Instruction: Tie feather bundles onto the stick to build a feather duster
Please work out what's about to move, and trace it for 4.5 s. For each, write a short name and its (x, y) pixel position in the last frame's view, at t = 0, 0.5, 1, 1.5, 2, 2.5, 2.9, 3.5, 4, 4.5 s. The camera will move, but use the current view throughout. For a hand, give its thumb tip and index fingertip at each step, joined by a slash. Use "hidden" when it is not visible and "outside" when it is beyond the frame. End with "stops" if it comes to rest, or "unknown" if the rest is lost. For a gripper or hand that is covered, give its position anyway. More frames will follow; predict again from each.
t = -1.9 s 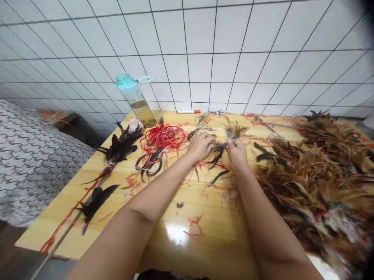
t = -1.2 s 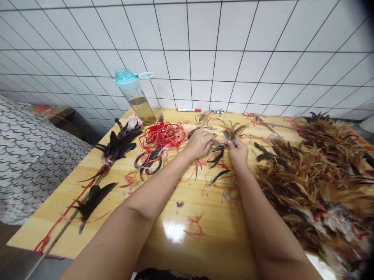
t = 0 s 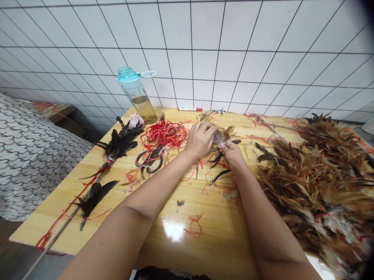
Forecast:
small brown feather bundle: (224, 135) (223, 135) (221, 136) (222, 137) (215, 131) (216, 128) (213, 132) (210, 133) (213, 134) (223, 132)
left hand: (213, 135)/(216, 131) (221, 141)/(217, 147) (218, 146)/(221, 147) (217, 144)/(217, 146) (219, 141)/(217, 140) (222, 143)/(219, 143) (221, 146)/(218, 142) (220, 144)/(214, 145) (220, 145)/(215, 145) (208, 131)/(207, 129)
right hand: (218, 143)/(219, 147) (218, 141)/(219, 148) (218, 150)/(214, 150) (219, 148)/(214, 145) (215, 143)/(214, 146) (214, 143)/(213, 149) (213, 144)/(216, 150) (214, 142)/(210, 149) (212, 144)/(215, 151) (219, 141)/(222, 147)

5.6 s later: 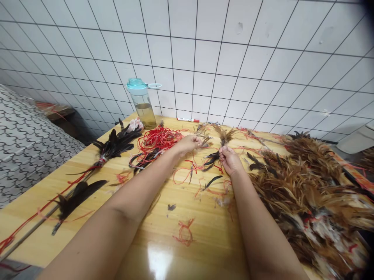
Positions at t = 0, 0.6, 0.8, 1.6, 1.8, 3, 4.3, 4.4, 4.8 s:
small brown feather bundle: (224, 138) (224, 137) (223, 137) (221, 138) (221, 138) (215, 138) (215, 139) (215, 139) (212, 138)
left hand: (202, 145)/(200, 145) (198, 144)/(196, 147) (198, 149)/(198, 150) (198, 150)/(198, 152) (195, 145)/(196, 147) (211, 148)/(210, 149) (214, 149)/(210, 147) stops
right hand: (220, 146)/(222, 151) (220, 145)/(222, 151) (220, 145)/(221, 151) (219, 145)/(220, 152) (219, 145)/(220, 152) (212, 145)/(212, 153) (210, 145)/(212, 152) (210, 145)/(212, 152) (207, 148)/(209, 155)

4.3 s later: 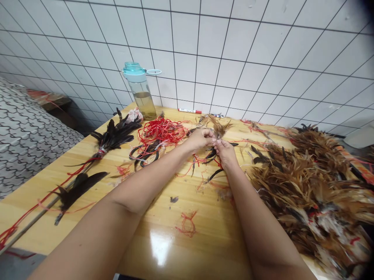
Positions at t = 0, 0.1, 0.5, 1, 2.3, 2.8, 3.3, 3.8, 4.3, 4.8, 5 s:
small brown feather bundle: (219, 131) (219, 131) (216, 130) (216, 131) (233, 131) (234, 130) (230, 131) (226, 131) (227, 132) stops
left hand: (218, 141)/(214, 140) (218, 142)/(214, 139) (218, 142)/(213, 141) (219, 142)/(214, 142) (202, 129)/(201, 129) (210, 136)/(208, 138) (216, 125)/(210, 129) (228, 132)/(219, 136) (228, 133)/(220, 136) (224, 138)/(221, 134) (223, 138)/(222, 134)
right hand: (214, 137)/(215, 145) (214, 137)/(215, 145) (211, 140)/(213, 148) (211, 140)/(212, 148) (228, 135)/(227, 144) (230, 137)/(227, 144) unknown

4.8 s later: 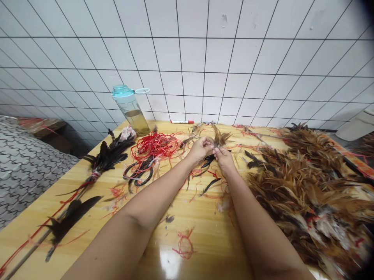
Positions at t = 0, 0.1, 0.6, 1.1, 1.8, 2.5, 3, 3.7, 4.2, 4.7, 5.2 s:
small brown feather bundle: (220, 139) (220, 139) (219, 140) (219, 140) (216, 142) (218, 143) (216, 143) (221, 138) (216, 143) (211, 149) (205, 154)
short red string piece: hidden hidden hidden hidden hidden hidden hidden (253, 127) (250, 129) (247, 128) (243, 127)
left hand: (215, 147)/(212, 143) (214, 147)/(213, 143) (217, 148)/(213, 147) (218, 148)/(216, 153) (216, 149)/(216, 151) (218, 150)/(218, 154) (217, 151)/(215, 154) (211, 140)/(211, 141) (245, 131)/(247, 130) (242, 130)/(241, 129) (239, 126)/(239, 123)
right hand: (213, 147)/(214, 153) (213, 147)/(214, 153) (213, 148)/(214, 154) (215, 150)/(216, 157) (215, 153)/(213, 153) (222, 153)/(216, 156) (220, 154)/(214, 157) (220, 149)/(215, 153) (211, 158)/(207, 157) unknown

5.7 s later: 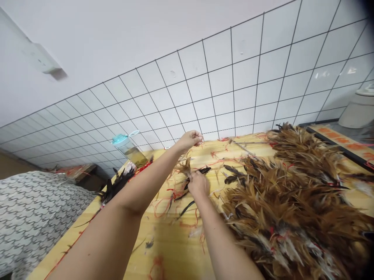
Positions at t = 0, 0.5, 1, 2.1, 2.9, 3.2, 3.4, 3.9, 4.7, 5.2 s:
small brown feather bundle: (186, 168) (187, 167) (212, 151) (205, 150) (203, 152) (199, 154) (200, 154) (203, 152) (200, 154) (199, 152)
short red string piece: (202, 142) (197, 141) (191, 151) (198, 163) (199, 165) (197, 164) (198, 165) (200, 164) (200, 165) (195, 165)
left hand: (203, 139)/(201, 138) (198, 144)/(196, 142) (193, 152)/(191, 151) (199, 166)/(198, 167) (199, 167)/(198, 168) (197, 166)/(196, 165) (198, 167)/(198, 166) (199, 166)/(198, 166) (199, 169)/(198, 168) (195, 166)/(194, 163)
right hand: (192, 177)/(189, 179) (193, 175)/(190, 177) (204, 161)/(205, 163) (199, 159)/(203, 165) (199, 161)/(203, 167) (197, 164)/(201, 168) (197, 163)/(202, 168) (198, 160)/(203, 166) (199, 160)/(203, 167) (196, 163)/(202, 168)

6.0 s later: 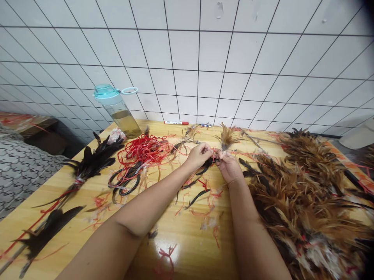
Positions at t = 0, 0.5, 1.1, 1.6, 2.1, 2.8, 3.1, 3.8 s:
small brown feather bundle: (226, 138) (226, 138) (222, 139) (227, 139) (214, 144) (221, 143) stops
left hand: (212, 153)/(209, 153) (212, 152)/(209, 154) (211, 147)/(211, 152) (208, 140)/(208, 147) (212, 147)/(209, 153) (205, 145)/(205, 149) (204, 148)/(204, 153) (204, 141)/(205, 146)
right hand: (218, 153)/(222, 158) (219, 153)/(222, 158) (216, 154)/(219, 159) (220, 151)/(222, 157) (212, 154)/(214, 161) unknown

